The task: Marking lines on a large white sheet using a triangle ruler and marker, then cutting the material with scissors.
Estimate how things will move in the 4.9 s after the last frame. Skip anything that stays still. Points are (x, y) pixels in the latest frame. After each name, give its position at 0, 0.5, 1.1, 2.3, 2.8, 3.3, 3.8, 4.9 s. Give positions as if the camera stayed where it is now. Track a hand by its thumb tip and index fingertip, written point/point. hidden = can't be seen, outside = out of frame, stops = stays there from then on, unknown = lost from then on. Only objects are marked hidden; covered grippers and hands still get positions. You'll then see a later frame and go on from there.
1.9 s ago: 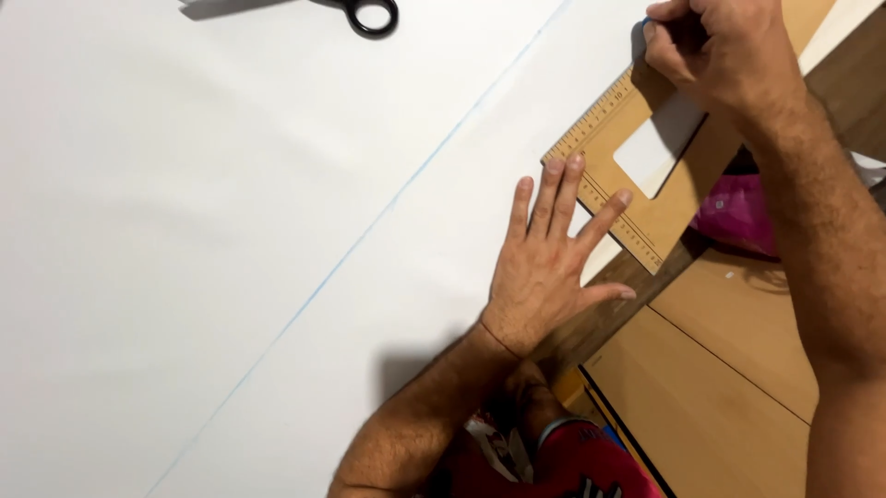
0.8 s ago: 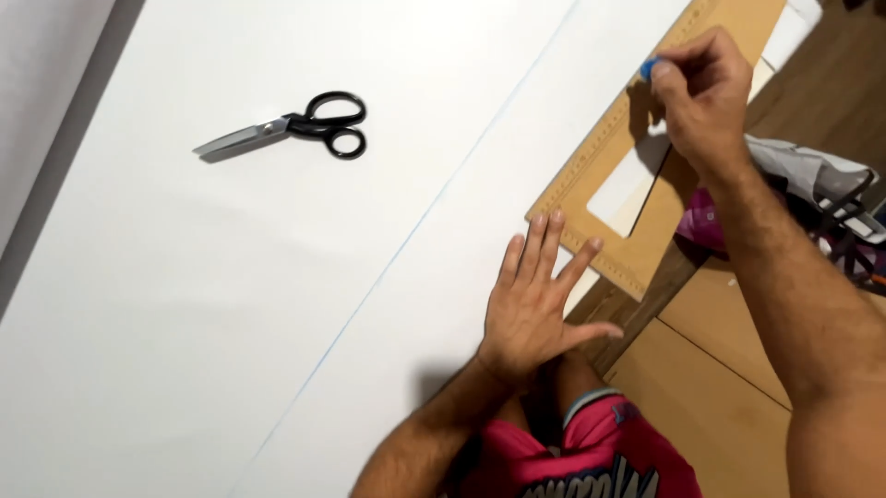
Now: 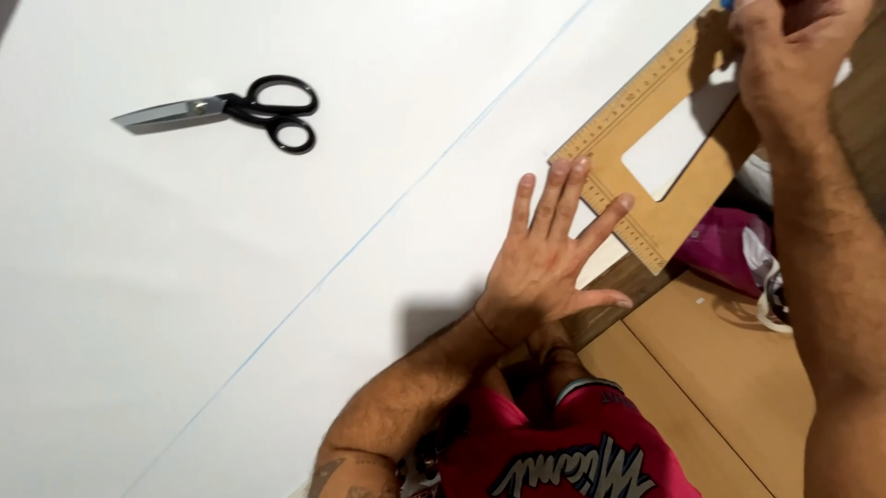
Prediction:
wooden triangle ruler: (720, 125) (725, 123) (723, 135) (770, 170) (676, 235) (664, 252) (668, 249) (683, 245)
blue marking chalk: (725, 4) outside (674, 24) outside (752, 199) (745, 227) (741, 232) (764, 88)
left hand: (636, 309)/(632, 196) (631, 310)/(626, 195) (628, 306)/(629, 194) (606, 295)/(567, 178) (629, 205)/(579, 54) (635, 204)/(586, 51) (648, 195)/(588, 41) (647, 194)/(588, 41)
right hand: outside/(786, 3) outside/(754, 6) (686, 17)/(690, 12) outside (755, 213)/(759, 207) (754, 235)/(759, 229) (748, 238)/(755, 233) (774, 92)/(784, 85)

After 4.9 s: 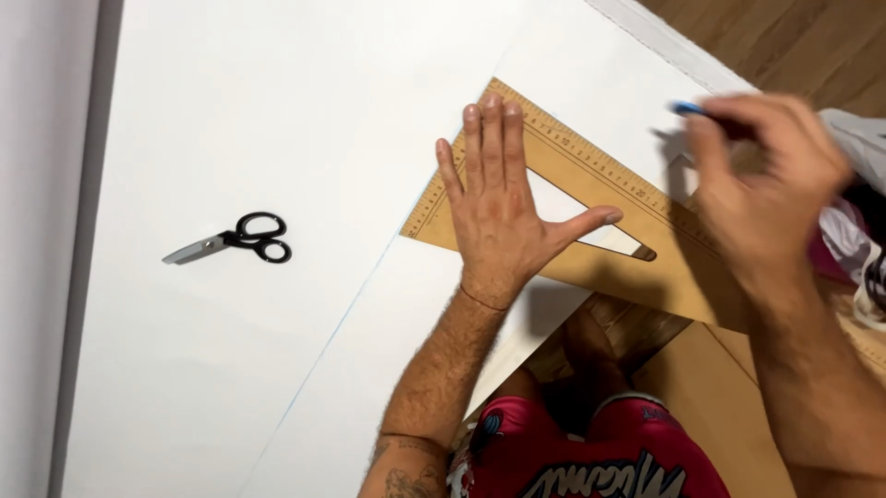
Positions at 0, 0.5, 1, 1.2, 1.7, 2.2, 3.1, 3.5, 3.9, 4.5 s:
wooden triangle ruler: (655, 267) (655, 265) (658, 264) (657, 260) (628, 279) (623, 283) (627, 287) (627, 288) (656, 282) (646, 308)
blue marking chalk: (685, 109) (510, 57) (628, 154) (802, 204) (755, 265) (753, 267) (753, 223) (489, 92) (531, 100) (780, 274)
left hand: (624, 216)/(509, 106) (637, 202)/(517, 98) (638, 206)/(518, 101) (634, 203)/(518, 100) (593, 228)/(503, 139) (580, 227)/(489, 146) (585, 229)/(490, 146) (600, 221)/(499, 128) (621, 212)/(523, 119) (591, 254)/(497, 177)
right hand: (698, 110)/(703, 103) (515, 59)/(509, 43) (639, 172)/(634, 153) (801, 217)/(799, 192) (768, 272)/(765, 257) (763, 272)/(758, 260) (756, 225)/(758, 216) (501, 95)/(498, 84) (546, 107)/(563, 115) (784, 282)/(791, 271)

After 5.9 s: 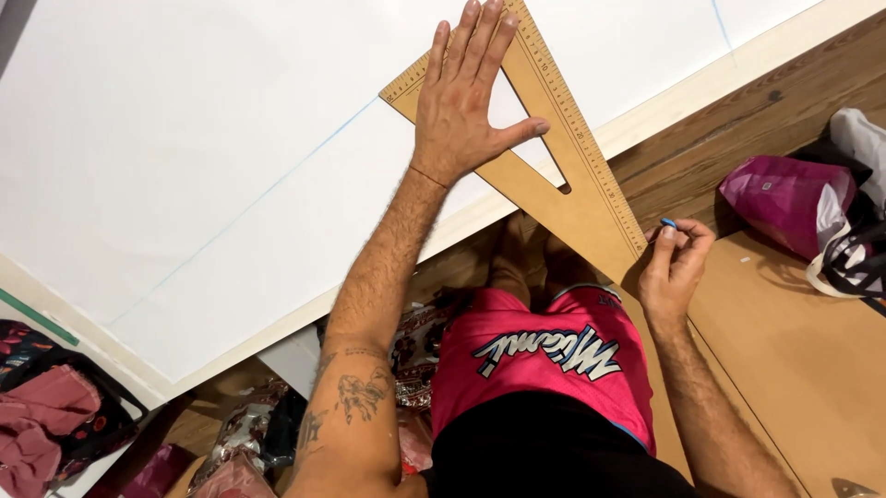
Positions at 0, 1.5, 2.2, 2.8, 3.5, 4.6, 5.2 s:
wooden triangle ruler: (568, 201) (560, 206) (496, 260) (481, 245) (480, 247) (476, 254) (470, 269)
blue marking chalk: (669, 223) (534, 32) (583, 287) (569, 279) (574, 276) hidden (548, 292)
left hand: (555, 123)/(510, 18) (552, 128)/(505, 24) (467, 207)/(422, 116) (481, 180)/(405, 103) (479, 187)/(408, 107) (478, 185)/(409, 110) (458, 225)/(380, 149)
right hand: (671, 229)/(675, 226) (542, 37)/(550, 53) (586, 291)/(589, 283) (572, 285)/(575, 278) (577, 281)/(581, 274) (439, 80)/(450, 85) (555, 293)/(552, 290)

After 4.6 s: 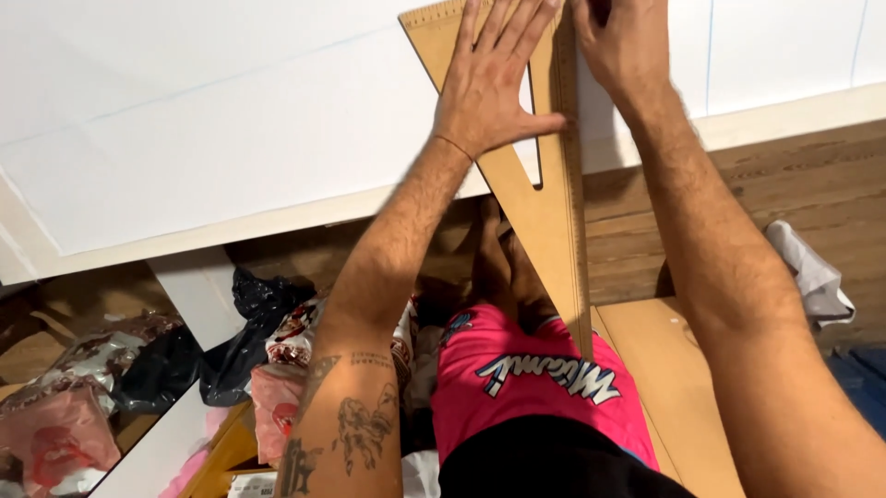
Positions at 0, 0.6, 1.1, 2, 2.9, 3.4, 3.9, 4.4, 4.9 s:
wooden triangle ruler: (540, 198) (515, 217) (421, 247) (438, 214) (445, 216) (445, 215) (427, 226) (352, 233) (351, 226)
blue marking chalk: hidden (571, 272) (480, 301) (497, 274) hidden hidden (489, 290) (413, 301) (410, 302)
left hand: (573, 123)/(550, 2) (545, 154)/(497, 33) (425, 178)/(354, 85) (456, 135)/(404, 34) (468, 132)/(417, 38) (462, 132)/(410, 50) (436, 150)/(377, 54) (352, 159)/(292, 74) (354, 155)/(300, 65)
right hand: outside/(592, 1) (579, 274)/(575, 271) (487, 301)/(484, 299) (504, 277)/(504, 271) unknown

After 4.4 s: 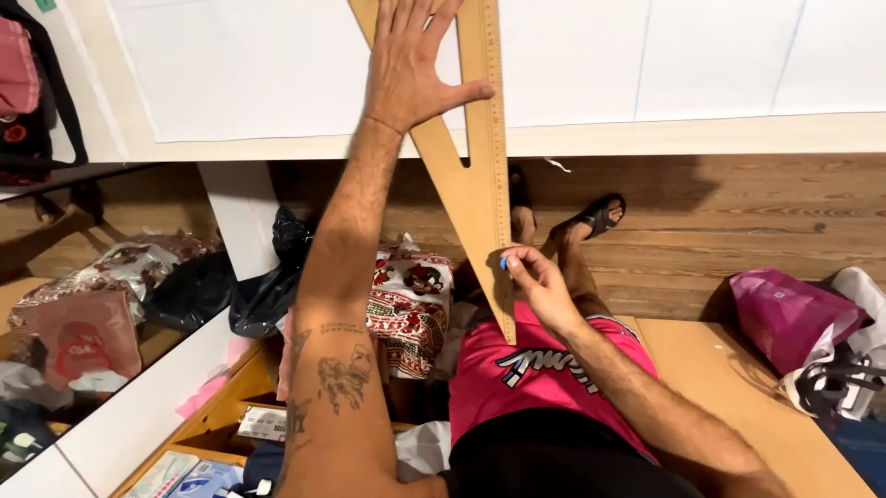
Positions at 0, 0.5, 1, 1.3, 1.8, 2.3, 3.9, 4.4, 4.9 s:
blue marking chalk: (505, 261) (503, 261) (505, 262) (520, 238) hidden hidden hidden hidden (532, 179)
right hand: (510, 259)/(502, 262) (509, 258)/(501, 261) (511, 259)/(504, 260) (531, 235)/(523, 233) outside (522, 32)/(528, 51) unknown

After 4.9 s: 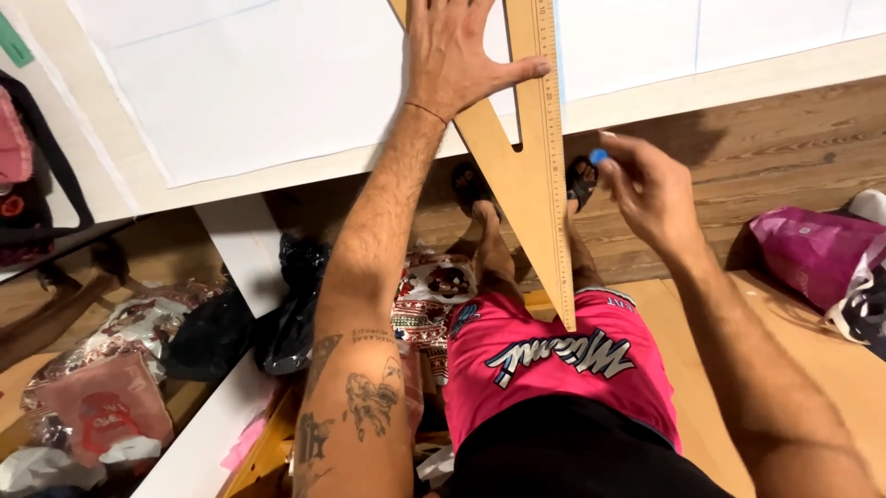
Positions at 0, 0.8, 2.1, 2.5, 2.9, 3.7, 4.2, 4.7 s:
wooden triangle ruler: (521, 160) (435, 182) (424, 177) (423, 179) (424, 178) (358, 216) (324, 187) (325, 186)
blue marking chalk: (598, 156) (495, 254) (509, 207) hidden hidden (427, 282) (386, 269) (386, 271)
left hand: (551, 69)/outside (446, 96)/outside (444, 95)/outside (446, 91)/outside (445, 93)/outside (359, 137)/(288, 45) (326, 113)/(269, 16) (332, 109)/(275, 16)
right hand: (602, 166)/(603, 136) (500, 259)/(496, 256) (512, 210)/(513, 207) outside/(474, 11) outside/(465, 19) (435, 284)/(428, 283) (391, 271)/(388, 270) (390, 272)/(386, 269)

